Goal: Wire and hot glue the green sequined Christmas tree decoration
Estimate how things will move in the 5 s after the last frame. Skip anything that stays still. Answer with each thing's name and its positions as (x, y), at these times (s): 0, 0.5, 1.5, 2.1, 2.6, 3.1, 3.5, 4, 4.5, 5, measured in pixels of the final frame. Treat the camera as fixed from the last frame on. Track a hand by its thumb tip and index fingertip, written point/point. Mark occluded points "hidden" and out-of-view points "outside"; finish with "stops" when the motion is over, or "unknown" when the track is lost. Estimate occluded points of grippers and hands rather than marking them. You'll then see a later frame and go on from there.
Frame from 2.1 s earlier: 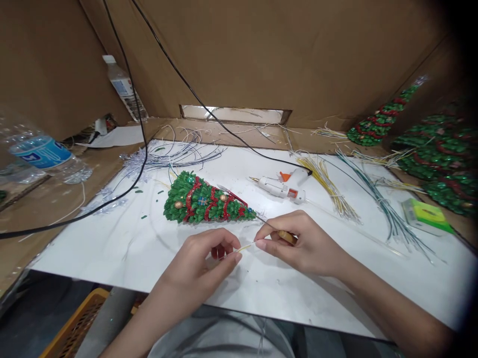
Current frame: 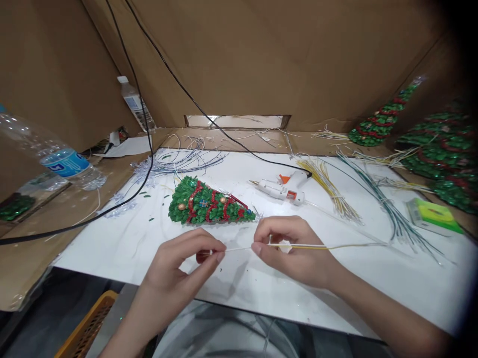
yellow and white wire strand: (299, 246) (301, 213) (298, 213) (300, 243) (288, 241) (271, 231) (263, 222) (259, 221) (250, 217) (250, 218)
left hand: (219, 251)/(225, 256) (165, 213)/(161, 204) (170, 208)/(169, 202) (172, 189)/(173, 181) (176, 176)/(181, 169) (181, 180)/(185, 172) (180, 180)/(189, 169) (186, 184)/(192, 168) (177, 179)/(185, 169) (166, 173)/(176, 169)
right hand: (252, 246)/(260, 255) (275, 210)/(278, 217) (269, 209)/(271, 216) (269, 223)/(271, 234) (260, 224)/(257, 232) (247, 226)/(246, 218) (247, 224)/(251, 221) (246, 217)/(240, 216) (258, 222)/(254, 216) (254, 220)/(251, 217)

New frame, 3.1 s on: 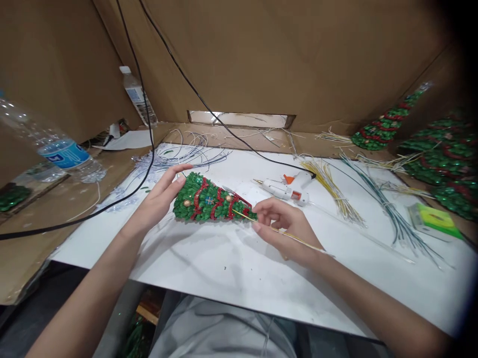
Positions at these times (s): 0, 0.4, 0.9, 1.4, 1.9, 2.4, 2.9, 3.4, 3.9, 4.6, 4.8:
yellow and white wire strand: (278, 231) (270, 221) (265, 220) (257, 216) (256, 217) (256, 215) (256, 217) (253, 212) (247, 213) stops
left hand: (187, 176)/(190, 168) (186, 176)/(193, 165) (192, 180)/(198, 164) (183, 174)/(191, 165) (172, 167)/(181, 164) (176, 169)/(185, 169) (169, 165)/(178, 169) (177, 171)/(184, 173) (185, 175)/(193, 171) (181, 173)/(196, 167) (175, 172)/(195, 166)
right hand: (254, 224)/(253, 217) (253, 223)/(257, 219) (252, 216)/(245, 215) (265, 221)/(260, 215) (260, 219)/(257, 216) (257, 218)/(253, 214) (264, 222)/(259, 219) (267, 215)/(261, 219) (260, 218)/(249, 220) (254, 217)/(250, 223) (254, 214)/(251, 221)

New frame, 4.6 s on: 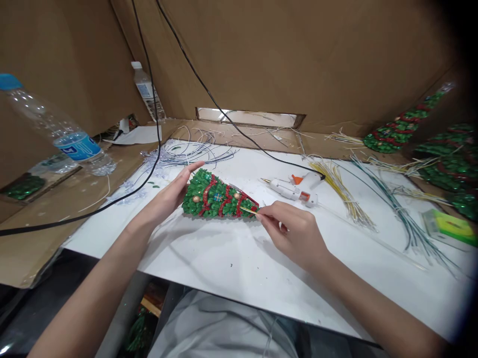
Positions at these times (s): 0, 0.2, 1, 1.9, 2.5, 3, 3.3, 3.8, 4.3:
left hand: (191, 168)/(204, 163) (184, 167)/(203, 163) (198, 178)/(208, 158) (184, 168)/(198, 158) (175, 161)/(187, 158) (194, 179)/(195, 160) (203, 188)/(203, 156) (202, 189)/(203, 158) (195, 177)/(198, 153)
right hand: (262, 215)/(258, 221) (262, 213)/(258, 219) (256, 215)/(251, 219) (257, 215)/(250, 216) (259, 217)/(249, 218) (269, 219)/(266, 227) (281, 215)/(281, 224) (279, 213)/(277, 219) (274, 213)/(271, 218)

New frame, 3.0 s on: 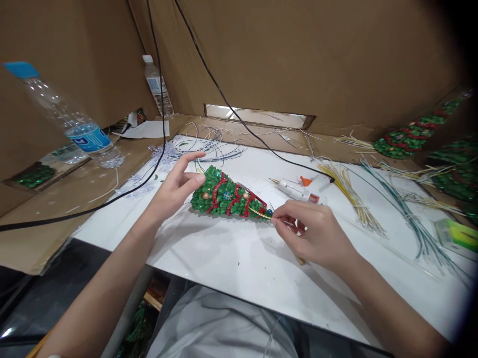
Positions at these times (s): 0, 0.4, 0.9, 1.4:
left hand: (205, 175)/(206, 156) (213, 185)/(213, 152) (212, 185)/(213, 154) (206, 173)/(208, 149)
right hand: (279, 219)/(277, 227) (292, 216)/(292, 225) (290, 214)/(288, 219) (285, 214)/(282, 218)

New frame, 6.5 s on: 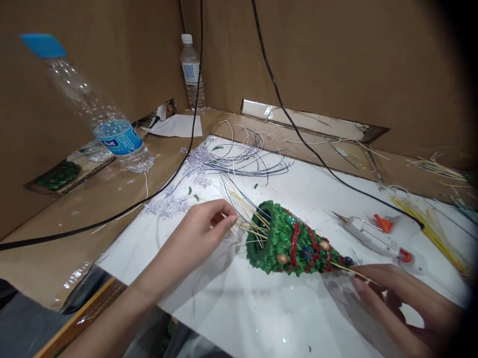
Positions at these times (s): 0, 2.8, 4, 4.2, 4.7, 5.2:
green Christmas tree with red garland: (295, 246) hidden (340, 245) stops
white hot glue gun: hidden (380, 235) (450, 243) outside outside outside
right hand: (357, 290)/(350, 275) (464, 245)/(432, 226) (477, 251)/(458, 231) outside outside outside

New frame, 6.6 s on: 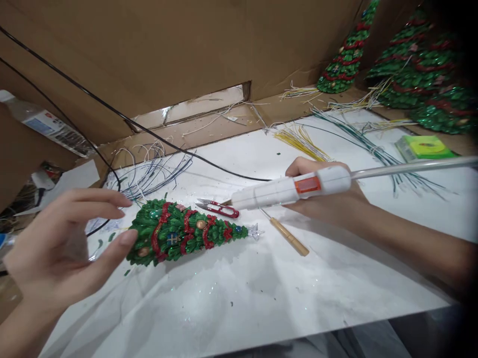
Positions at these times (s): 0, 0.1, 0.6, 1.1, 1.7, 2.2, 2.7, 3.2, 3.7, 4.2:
white hot glue gun: (291, 189) (283, 204) (270, 219) (264, 213) (263, 210) (264, 217) (264, 216) stops
left hand: (135, 222)/(118, 221) (122, 220)/(108, 219) (131, 243)/(131, 212) (128, 244)/(135, 211) (132, 242)/(142, 208) (131, 242)/(140, 208) (131, 243)/(139, 208) stops
right hand: (280, 196)/(293, 190) (277, 206)/(290, 199) (270, 213)/(277, 208) (270, 216)/(276, 212) (273, 218)/(277, 211) (272, 215)/(279, 211) (274, 215)/(280, 214) (275, 218)/(279, 215) (271, 218)/(276, 214) (270, 219)/(274, 213)

